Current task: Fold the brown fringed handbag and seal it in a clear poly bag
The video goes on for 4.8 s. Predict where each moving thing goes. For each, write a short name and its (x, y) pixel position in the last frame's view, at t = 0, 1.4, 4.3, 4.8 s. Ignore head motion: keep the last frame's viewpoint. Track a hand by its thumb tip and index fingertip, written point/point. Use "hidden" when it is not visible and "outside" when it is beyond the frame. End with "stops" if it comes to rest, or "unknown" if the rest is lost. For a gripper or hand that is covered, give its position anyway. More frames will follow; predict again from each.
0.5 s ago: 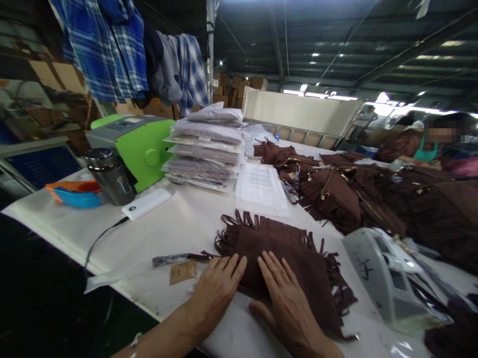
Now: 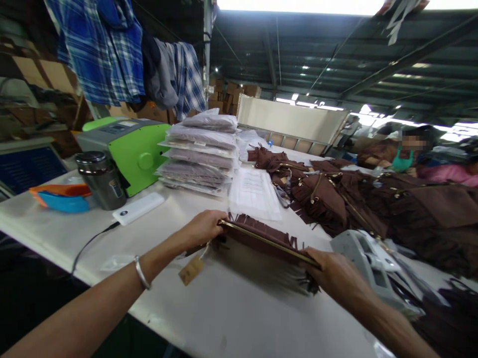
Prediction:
brown fringed handbag with strap and tag: (267, 249) (268, 269) (272, 251) (272, 251)
left hand: (219, 232)/(227, 231) (209, 287)/(220, 285) unknown
right hand: (308, 262)/(302, 264) (295, 290)/(284, 262) unknown

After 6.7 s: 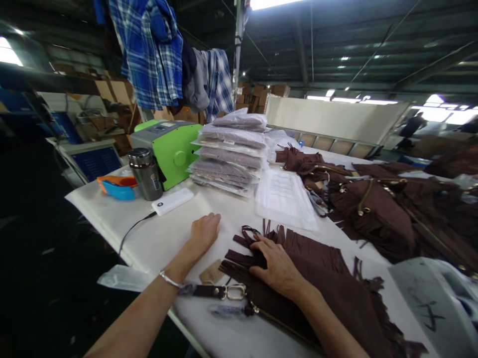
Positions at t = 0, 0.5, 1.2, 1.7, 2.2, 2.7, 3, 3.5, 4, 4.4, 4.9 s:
left hand: (215, 227)/(220, 226) (239, 239)/(246, 242) (226, 227)/(232, 231) (224, 221)/(230, 224) (225, 220)/(233, 222) (212, 238)/(219, 239) (243, 265)/(246, 264) (233, 253)/(238, 255) (240, 266)/(242, 265) (197, 241)/(200, 241) (205, 273)/(206, 266)
right hand: (255, 270)/(251, 249) (254, 270)/(248, 253) (264, 254)/(256, 251) (264, 255)/(254, 249) (262, 254)/(253, 244) (261, 256)/(252, 246) (257, 258)/(251, 246) stops

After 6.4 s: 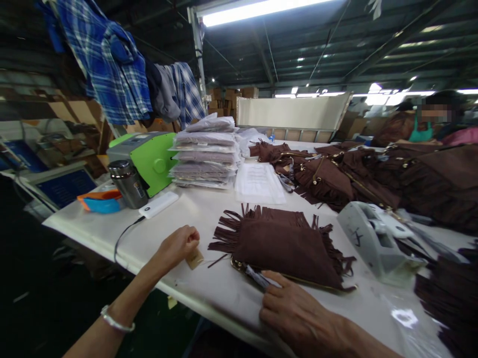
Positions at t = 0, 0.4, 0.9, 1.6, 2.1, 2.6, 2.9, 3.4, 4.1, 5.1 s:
left hand: (197, 245)/(198, 244) (214, 259)/(214, 260) (213, 254)/(215, 251) (205, 267)/(211, 264) (201, 268)/(204, 270) (204, 250)/(209, 243) (202, 247)/(206, 238) (231, 257)/(223, 232) (258, 265)/(253, 229) (238, 258)/(253, 252)
right hand: (270, 315)/(271, 329) (266, 310)/(261, 318) (286, 293)/(277, 299) (224, 256)/(226, 261) (226, 249)/(220, 238) (219, 251)/(216, 222) (219, 246)/(215, 234) (238, 235)/(231, 234) (278, 239)/(274, 238) (267, 236)/(264, 241)

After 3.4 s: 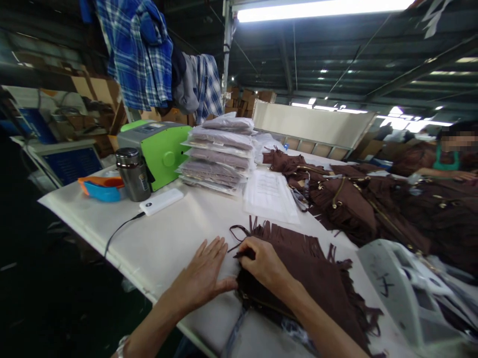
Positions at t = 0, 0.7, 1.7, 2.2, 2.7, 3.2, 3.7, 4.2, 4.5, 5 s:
left hand: (236, 283)/(228, 248) (266, 301)/(263, 252) (244, 288)/(262, 283) (262, 321)/(286, 336) (262, 311)/(281, 308) (241, 274)/(254, 272) (265, 302)/(287, 296) (238, 244)/(244, 230) (240, 237)/(244, 232) (252, 236)/(255, 236)
right hand: (247, 258)/(239, 255) (294, 273)/(289, 270) (280, 265)/(276, 270) (257, 277)/(248, 276) (281, 265)/(274, 267) (271, 264)/(264, 270) (264, 259)/(258, 264) (279, 260)/(272, 261) (257, 267)/(254, 250) (280, 251)/(272, 241)

